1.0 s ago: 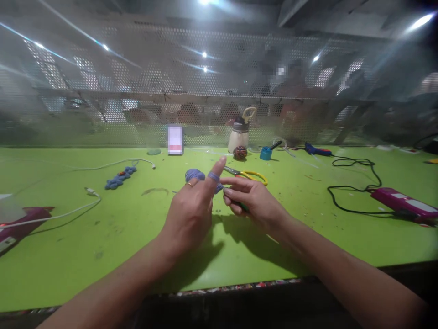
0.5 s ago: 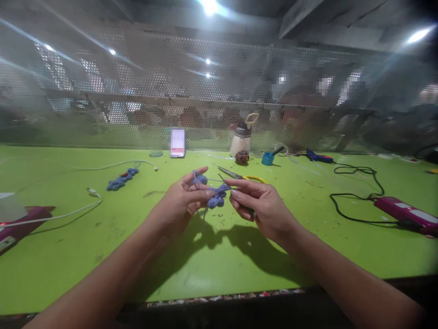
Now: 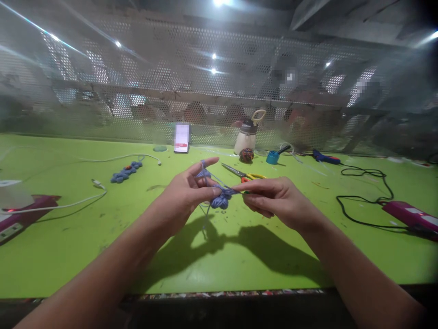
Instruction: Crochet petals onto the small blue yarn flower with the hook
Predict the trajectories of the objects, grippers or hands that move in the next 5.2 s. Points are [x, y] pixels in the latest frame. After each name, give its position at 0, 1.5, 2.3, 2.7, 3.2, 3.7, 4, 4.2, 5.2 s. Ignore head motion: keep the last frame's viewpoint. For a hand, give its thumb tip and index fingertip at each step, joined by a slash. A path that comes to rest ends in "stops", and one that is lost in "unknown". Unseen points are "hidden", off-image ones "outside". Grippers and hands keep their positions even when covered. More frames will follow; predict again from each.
small blue crocheted yarn flower: [220, 199] [221, 183] [210, 193] [217, 201] [217, 198] [221, 199] [220, 201] [219, 201] [215, 197]
green-handled crochet hook: [243, 193] [242, 201] [227, 190] [236, 196] [238, 195] stops
left hand: [226, 190]/[218, 159] [225, 192]/[223, 153] [217, 184]/[213, 154] [223, 193]/[229, 176] [228, 196]/[228, 169] [224, 204]/[218, 197] [226, 204]/[206, 200] [226, 203]/[208, 187] [223, 193]/[212, 151]
right hand: [246, 199]/[231, 190] [233, 197]/[225, 188] [245, 199]/[221, 189] [239, 204]/[221, 194] [240, 204]/[222, 190] [237, 201]/[224, 188] stops

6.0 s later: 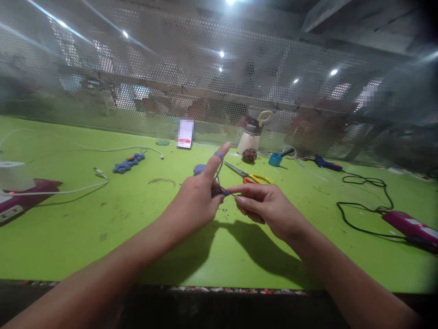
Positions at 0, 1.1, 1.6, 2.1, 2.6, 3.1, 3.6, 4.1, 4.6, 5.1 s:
small blue crocheted yarn flower: [218, 191] [218, 191] [219, 189] [218, 189] [220, 191] [225, 194] [224, 199] [226, 203] [226, 207] [225, 200]
green-handled crochet hook: [238, 196] [247, 188] [254, 189] [252, 189] [247, 190] [243, 189] [242, 194] [243, 195] [239, 197] [240, 194]
left hand: [226, 195]/[228, 148] [232, 185]/[212, 148] [230, 184]/[215, 149] [231, 184]/[216, 149] [232, 186]/[215, 149] [236, 190]/[229, 161] [237, 198]/[225, 163] [237, 200]/[225, 170] [237, 207]/[221, 168] [235, 200]/[220, 166]
right hand: [233, 200]/[223, 193] [245, 193]/[237, 183] [251, 192]/[241, 188] [252, 194]/[241, 190] [249, 197]/[240, 192] [242, 192]/[234, 178] [242, 199]/[225, 186] [244, 198]/[228, 188] [241, 200]/[225, 192] [241, 196]/[227, 188]

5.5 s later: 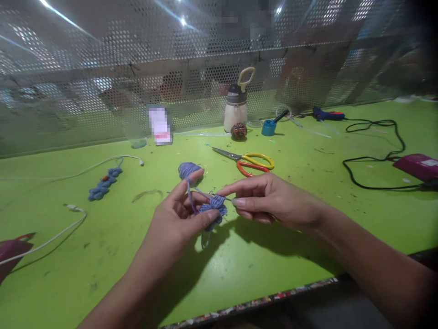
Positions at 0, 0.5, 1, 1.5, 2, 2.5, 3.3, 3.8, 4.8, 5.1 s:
small blue crocheted yarn flower: [214, 210] [213, 209] [213, 209] [213, 208] [213, 208] [213, 208] [215, 215] [212, 201] [208, 213] [210, 214]
green-handled crochet hook: [231, 200] [229, 200] [229, 199] [229, 199] [228, 198] [228, 198] [226, 207] [226, 196] [231, 204] [237, 207]
left hand: [222, 210]/[201, 173] [220, 209]/[202, 174] [220, 206]/[202, 173] [221, 206]/[202, 174] [221, 205]/[203, 173] [221, 205]/[203, 172] [225, 216]/[213, 174] [215, 204]/[214, 168] [213, 207]/[214, 186] [215, 208]/[216, 190]
right hand: [232, 205]/[214, 197] [227, 203]/[222, 198] [229, 203]/[224, 201] [227, 203]/[225, 202] [227, 204]/[219, 199] [227, 204]/[216, 197] [225, 212]/[208, 200] [223, 198]/[211, 179] [246, 205]/[221, 206] [251, 207]/[223, 210]

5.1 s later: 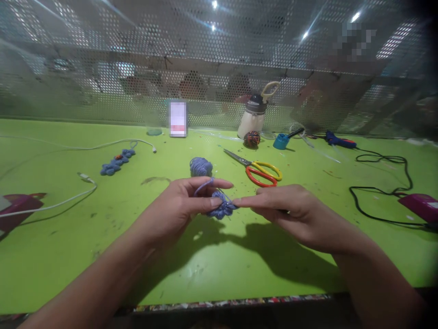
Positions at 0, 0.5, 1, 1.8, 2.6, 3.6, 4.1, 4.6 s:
small blue crocheted yarn flower: [222, 207] [221, 206] [222, 196] [213, 197] [219, 201] [219, 198] [221, 199] [225, 195]
green-handled crochet hook: [248, 206] [231, 206] [235, 197] [227, 197] [242, 198] [240, 201] [235, 201] [240, 194]
left hand: [228, 201]/[231, 185] [232, 204]/[233, 190] [227, 198]/[239, 181] [219, 194]/[214, 186] [230, 193]/[223, 158] [229, 201]/[224, 161] [218, 200]/[235, 175] [233, 194]/[225, 166]
right hand: [262, 208]/[235, 206] [260, 211]/[229, 206] [234, 198]/[225, 191] [257, 205]/[225, 194] [242, 205]/[227, 195] [238, 205]/[226, 197] [230, 203]/[227, 199] [237, 195]/[234, 191]

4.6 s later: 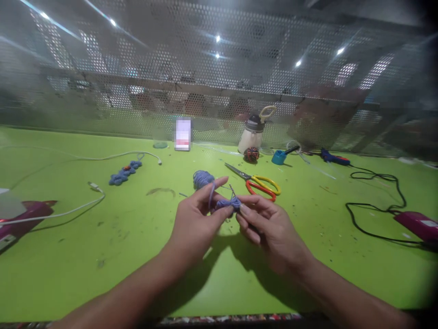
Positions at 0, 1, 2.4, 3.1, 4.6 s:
small blue crocheted yarn flower: [227, 207] [223, 211] [219, 211] [219, 212] [230, 220]
green-handled crochet hook: [241, 207] [240, 208] [249, 209] [247, 212] [243, 212]
left hand: [234, 206]/[227, 180] [232, 203]/[228, 186] [229, 203]/[226, 190] [231, 206]/[225, 195] [233, 218]/[215, 175]
right hand: [238, 207]/[235, 204] [236, 212]/[230, 204] [249, 214]/[240, 211] [247, 217]/[240, 215] [241, 214]/[226, 201]

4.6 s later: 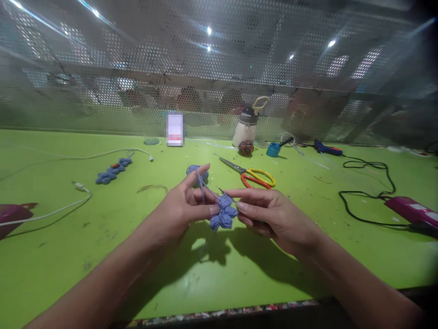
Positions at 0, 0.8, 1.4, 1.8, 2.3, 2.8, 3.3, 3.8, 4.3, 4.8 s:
left hand: [225, 210]/[207, 168] [231, 220]/[218, 168] [232, 222]/[217, 171] [235, 220]/[214, 167] [202, 191]/[203, 167] [202, 187]/[213, 187] [230, 222]/[217, 161] [230, 221]/[210, 165] [230, 218]/[208, 169] [227, 215]/[206, 173]
right hand: [234, 206]/[219, 194] [234, 211]/[217, 199] [233, 211]/[215, 201] [232, 215]/[218, 197] [235, 219]/[220, 198] [234, 221]/[219, 199] [233, 218]/[217, 195] [234, 213]/[218, 199] [232, 213]/[217, 199] [230, 212]/[216, 198]

